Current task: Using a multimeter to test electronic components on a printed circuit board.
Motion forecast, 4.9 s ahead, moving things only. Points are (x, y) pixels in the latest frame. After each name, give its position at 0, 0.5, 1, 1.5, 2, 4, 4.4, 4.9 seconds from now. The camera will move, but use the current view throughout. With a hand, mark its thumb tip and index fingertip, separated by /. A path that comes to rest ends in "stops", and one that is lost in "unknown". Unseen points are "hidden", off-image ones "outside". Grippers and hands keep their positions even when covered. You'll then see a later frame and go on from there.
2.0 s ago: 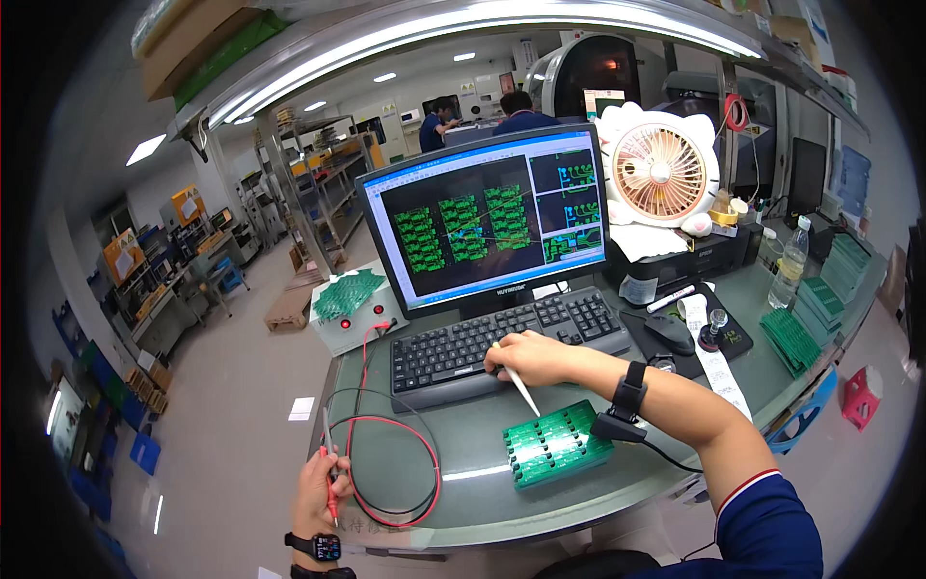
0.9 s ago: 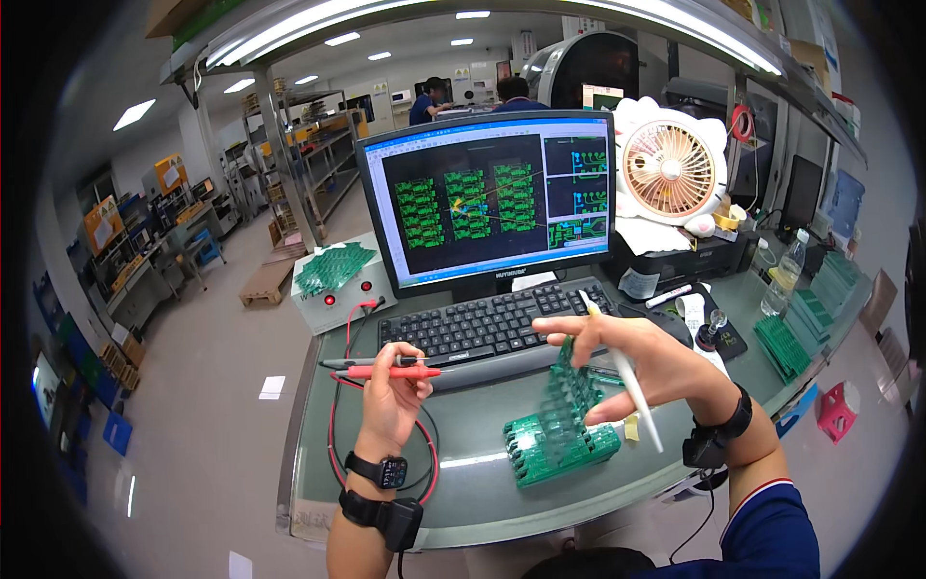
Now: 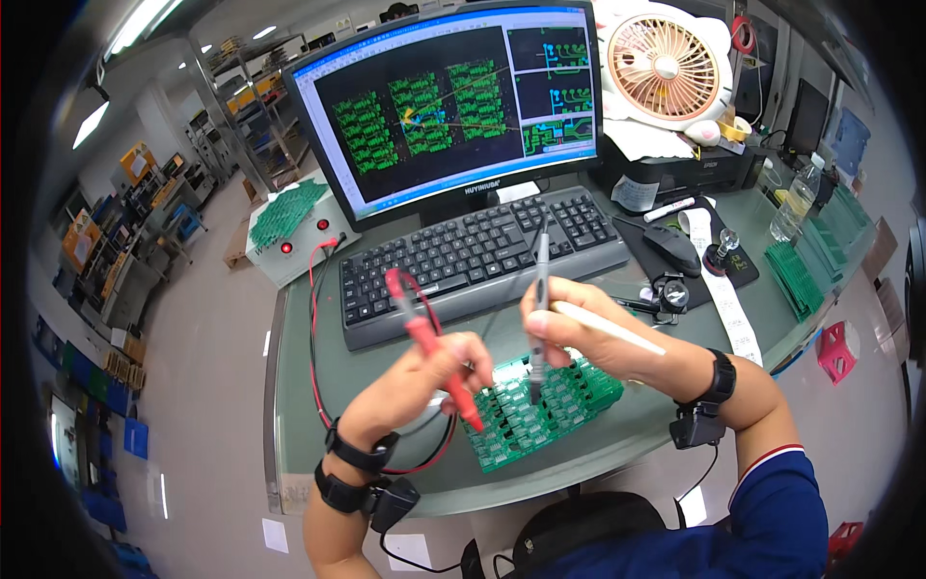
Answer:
red multimeter probe: (446, 373) (438, 416) (439, 404) (446, 417) (447, 420) (415, 382) (441, 437) (447, 455)
gray multimeter probe: (538, 333) (584, 379) (583, 397) (586, 401) (587, 403) (393, 354) (456, 414) (460, 422)
white-handled craft knife: (600, 324) (613, 384) (600, 402) (599, 409) (598, 411) (579, 401) (637, 362) (623, 371)
green circuit board panel: (543, 405) (543, 405) (543, 405) (543, 405) (543, 405) (536, 410) (535, 380) (537, 386)
left hand: (465, 334)/(481, 390) (452, 384)/(479, 439) (461, 384)/(480, 424) (488, 426)/(473, 415) (490, 430)/(473, 420) (437, 365)/(459, 380) (477, 437)/(521, 461) (490, 447)/(521, 468)
right hand: (525, 319)/(525, 325) (557, 422)/(561, 410) (549, 429)/(563, 417) (547, 435)/(559, 420) (548, 437)/(559, 420) (578, 449)/(544, 394) (587, 395)/(555, 384) (568, 412)/(566, 395)

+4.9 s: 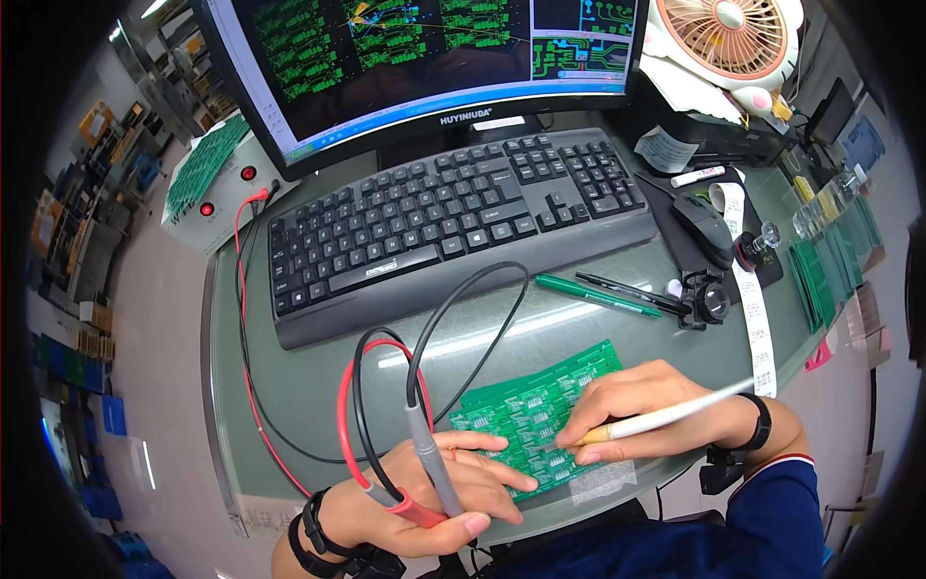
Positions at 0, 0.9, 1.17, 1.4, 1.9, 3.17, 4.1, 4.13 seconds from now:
right hand: (582, 466)/(579, 441) (573, 458)/(598, 434) (574, 455)/(594, 433) (582, 458)/(599, 436) (582, 461)/(608, 441) (590, 459)/(592, 440) unknown

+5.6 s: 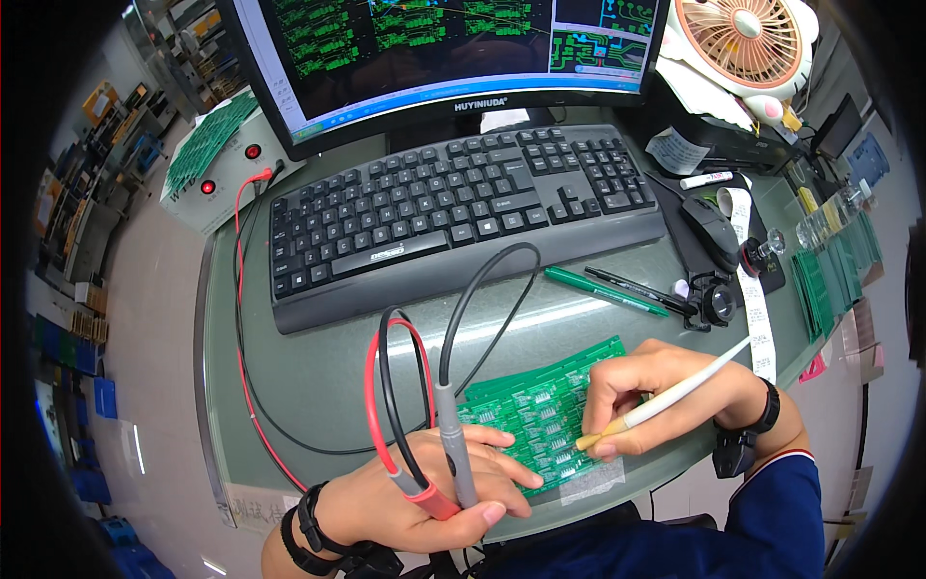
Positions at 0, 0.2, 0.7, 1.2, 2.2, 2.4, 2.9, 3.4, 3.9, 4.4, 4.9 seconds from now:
red multimeter probe: (441, 507) (441, 508) (437, 505) (439, 505) (438, 501) (434, 505) (430, 508) (430, 507) (431, 508) (528, 463) (451, 407)
gray multimeter probe: (456, 453) (454, 455) (450, 453) (454, 450) (454, 445) (446, 452) (441, 457) (441, 456) (441, 455) (602, 388) (647, 404)
white-handled craft knife: (660, 402) (663, 403) (663, 429) (658, 409) (662, 411) (659, 464) (638, 486) (637, 487) (643, 483) (669, 420) (663, 401)
left hand: (492, 510)/(523, 514) (491, 510)/(522, 514) (490, 508)/(520, 515) (490, 509)/(522, 514) (494, 510)/(524, 512) (491, 511)/(522, 513) (491, 510)/(517, 515) (490, 512)/(519, 516) (493, 512)/(519, 516) (587, 465)/(557, 482) (520, 420)/(496, 387)
right hand: (601, 459)/(607, 438) (599, 454)/(612, 433) (592, 459)/(609, 439) (594, 456)/(599, 436) (602, 462)/(600, 447) (604, 467)/(609, 451) (586, 473)/(605, 465) (587, 473)/(608, 464) (590, 482)/(606, 462) (584, 451)/(549, 416) (596, 432)/(628, 408)

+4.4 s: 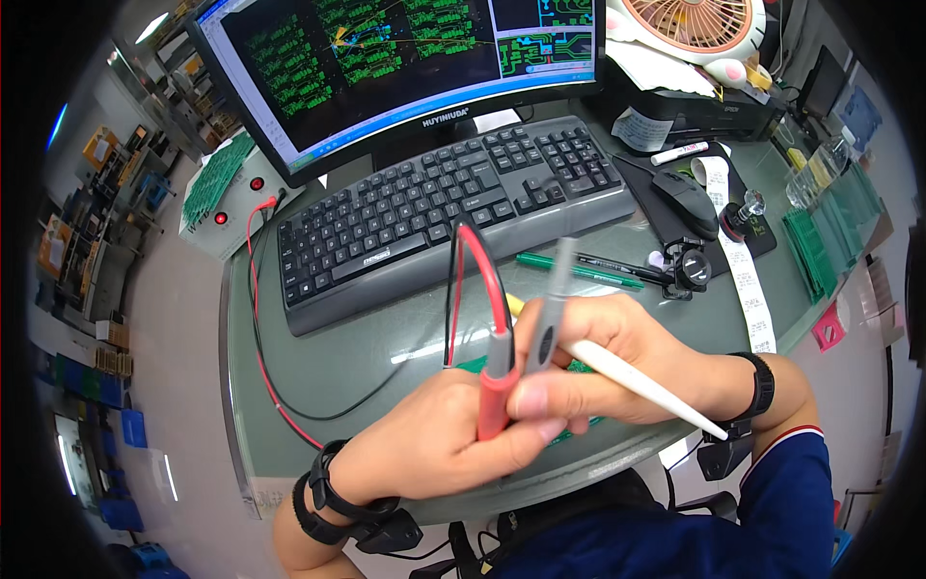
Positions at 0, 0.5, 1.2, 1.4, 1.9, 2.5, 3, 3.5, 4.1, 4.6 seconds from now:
red multimeter probe: (493, 415) (431, 373) (442, 385) (443, 385) (445, 393) (442, 390) (445, 398) (388, 401) (419, 453) (423, 454)
gray multimeter probe: (544, 340) (613, 365) (619, 368) (619, 368) (625, 374) (623, 382) (625, 381) (373, 354) (432, 410) (435, 410)
white-handled craft knife: (615, 369) (629, 360) (626, 365) (627, 365) (629, 372) (626, 377) (625, 379) (638, 357) (622, 452) (614, 459)
left hand: (543, 415)/(526, 438) (491, 382)/(470, 355) (503, 399)/(473, 367) (504, 399)/(472, 369) (507, 400)/(474, 377) (503, 393)/(471, 373) (506, 404)/(482, 364) (438, 386)/(466, 434) (469, 454)/(488, 466) (465, 452)/(490, 468)
right hand: (528, 395)/(503, 369) (564, 392)/(597, 370) (558, 398)/(594, 376) (558, 399)/(593, 376) (557, 402)/(594, 381) (554, 404)/(594, 382) (555, 404)/(597, 384) (580, 376)/(551, 332) (570, 435)/(581, 429) (575, 449)/(587, 438)

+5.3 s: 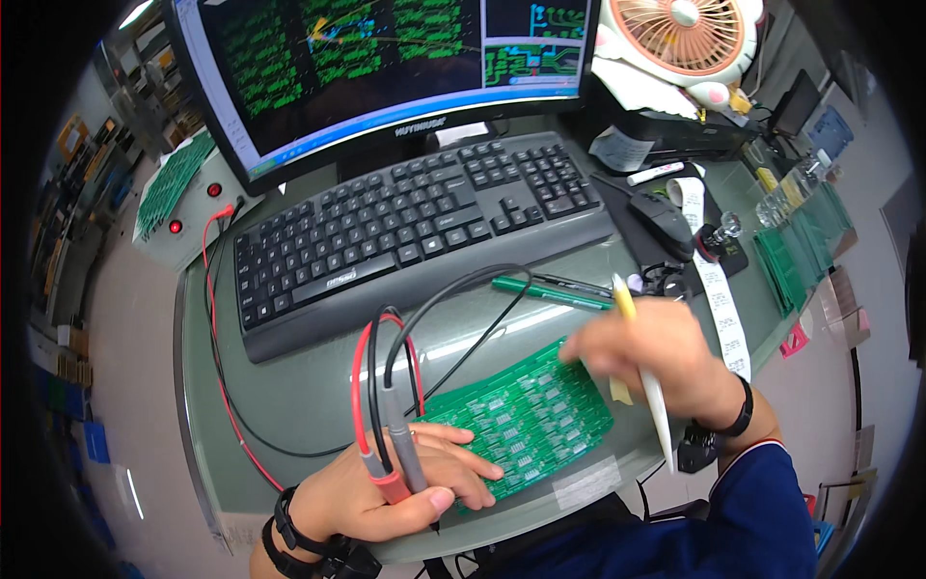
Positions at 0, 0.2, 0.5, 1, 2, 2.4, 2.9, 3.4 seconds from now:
red multimeter probe: (398, 494) (355, 469) (341, 447) (376, 481) (371, 439) (371, 438) (372, 441) (373, 461)
gray multimeter probe: (407, 453) (337, 411) (310, 399) (361, 429) (356, 381) (355, 381) (357, 385) (361, 414)
white-handled craft knife: (647, 373) (604, 326) (648, 314) (680, 397) (608, 428) (609, 428) (611, 427) (623, 402)
green marker pen: (554, 294) (558, 297) (601, 264) (635, 359) (610, 410) (612, 410) (615, 409) (584, 361)
green marker cap: (514, 285) (515, 287) (603, 207) (460, 458) (439, 413) (439, 414) (440, 415) (424, 435)
left hand: (453, 495)/(476, 505) (402, 464)/(458, 486) (386, 412)/(430, 402) (434, 458)/(433, 503) (420, 403)/(427, 464) (418, 402)/(427, 462) (418, 406)/(430, 467) (428, 435)/(436, 472)
right hand: (584, 377)/(583, 358) (592, 312)/(593, 300) (593, 335)/(590, 293) (597, 394)/(602, 364) (545, 449)/(565, 421) unknown

